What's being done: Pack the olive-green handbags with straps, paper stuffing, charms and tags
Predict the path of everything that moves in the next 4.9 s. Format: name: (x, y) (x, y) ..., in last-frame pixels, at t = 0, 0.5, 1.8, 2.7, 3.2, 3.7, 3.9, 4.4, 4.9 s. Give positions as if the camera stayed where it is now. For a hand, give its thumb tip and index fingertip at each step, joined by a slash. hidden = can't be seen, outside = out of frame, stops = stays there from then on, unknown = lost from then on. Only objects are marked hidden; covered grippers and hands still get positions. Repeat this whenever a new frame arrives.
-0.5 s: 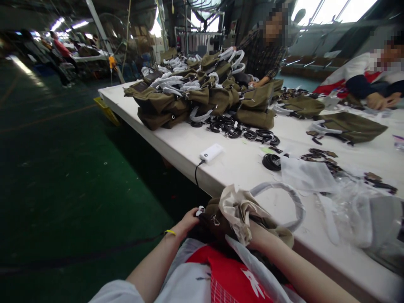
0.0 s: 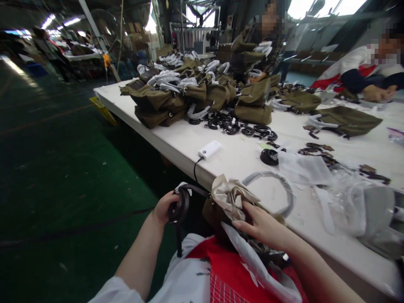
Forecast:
olive-green handbag with wrapped handles: (240, 231) (237, 224) (222, 218) stops
crumpled beige paper stuffing: (231, 199) (233, 187) (236, 186) stops
coiled black strap: (194, 197) (185, 179) (204, 185) (205, 185) (199, 180) (199, 178) (198, 175) (197, 180) (194, 184)
right hand: (233, 221)/(238, 214) (236, 201)/(234, 196) (210, 184)/(209, 182) (210, 183)/(208, 189) (216, 179)/(213, 167) (213, 166)/(208, 161) (207, 166)/(205, 172) (199, 181)/(203, 190) (205, 191)/(197, 188)

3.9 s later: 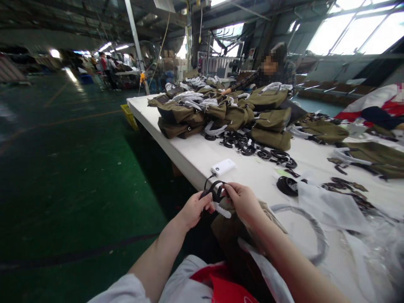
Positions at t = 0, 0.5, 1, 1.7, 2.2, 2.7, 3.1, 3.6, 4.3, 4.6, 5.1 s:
coiled black strap: (214, 193) (212, 198) (208, 202) (209, 206) (213, 205) (211, 203) (212, 213) (214, 219) stops
left hand: (214, 194)/(209, 203) (209, 187)/(213, 194) (207, 188)/(206, 198) (208, 190)/(218, 197) (213, 192)/(219, 198) (217, 202)/(217, 197) (217, 206)/(216, 207) (218, 210)/(217, 214) (213, 223)/(217, 219) (212, 219)/(216, 214) (217, 217)/(217, 211)
right hand: (224, 185)/(220, 191) (214, 200)/(217, 210) (218, 211)/(210, 206) (217, 207)/(216, 212) (215, 206)/(215, 215) (226, 200)/(227, 190) (217, 208)/(214, 207) (220, 211)/(218, 211) (219, 208)/(221, 210) (219, 204)/(220, 208) (219, 205)/(219, 207)

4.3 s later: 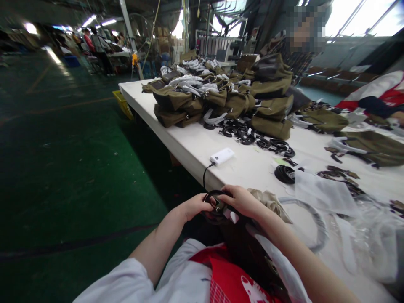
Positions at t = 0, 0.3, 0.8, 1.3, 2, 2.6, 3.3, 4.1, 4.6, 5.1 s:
crumpled beige paper stuffing: (266, 203) (266, 203) (266, 203) (266, 203) (266, 203) (266, 203) (266, 203) (266, 203) (266, 203) (339, 256)
coiled black strap: (216, 206) (215, 205) (215, 204) (207, 194) (203, 192) (205, 191) (217, 195) (239, 191) (295, 201) (287, 219)
left hand: (213, 210)/(217, 206) (212, 206)/(216, 202) (217, 205)/(217, 199) (207, 189)/(207, 190) (201, 186)/(202, 188) (200, 184)/(201, 188) (217, 190)/(216, 191) (237, 189)/(235, 192) (314, 235)/(311, 223) (303, 258)/(313, 231)
right hand: (219, 196)/(221, 198) (219, 192)/(220, 196) (219, 193)/(219, 195) (232, 181)/(229, 179) (218, 200)/(221, 203) (231, 191)/(230, 199) (225, 195)/(227, 200) (250, 202)/(242, 202) (296, 196)/(295, 205) unknown

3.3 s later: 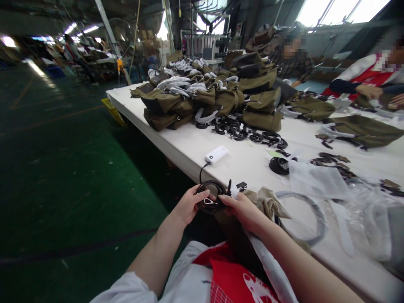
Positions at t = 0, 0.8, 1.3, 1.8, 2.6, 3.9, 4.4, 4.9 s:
olive-green handbag with wrapped handles: (246, 238) (246, 238) (246, 238) (246, 238) (248, 249) (239, 240) (243, 240) (243, 238)
crumpled beige paper stuffing: (266, 204) (266, 204) (266, 204) (296, 233) (250, 243) (239, 233) (264, 236) hidden
coiled black strap: (211, 196) (231, 191) (285, 194) (281, 213) (274, 237) hidden hidden hidden
left hand: (210, 191)/(210, 192) (228, 189)/(227, 192) (306, 226)/(302, 215) (300, 249)/(308, 221) (265, 253)/(261, 246) (249, 241)/(247, 225) (263, 261)/(268, 238) (247, 227)/(245, 225)
right hand: (219, 196)/(222, 200) (242, 200)/(235, 201) (287, 189)/(286, 198) unknown

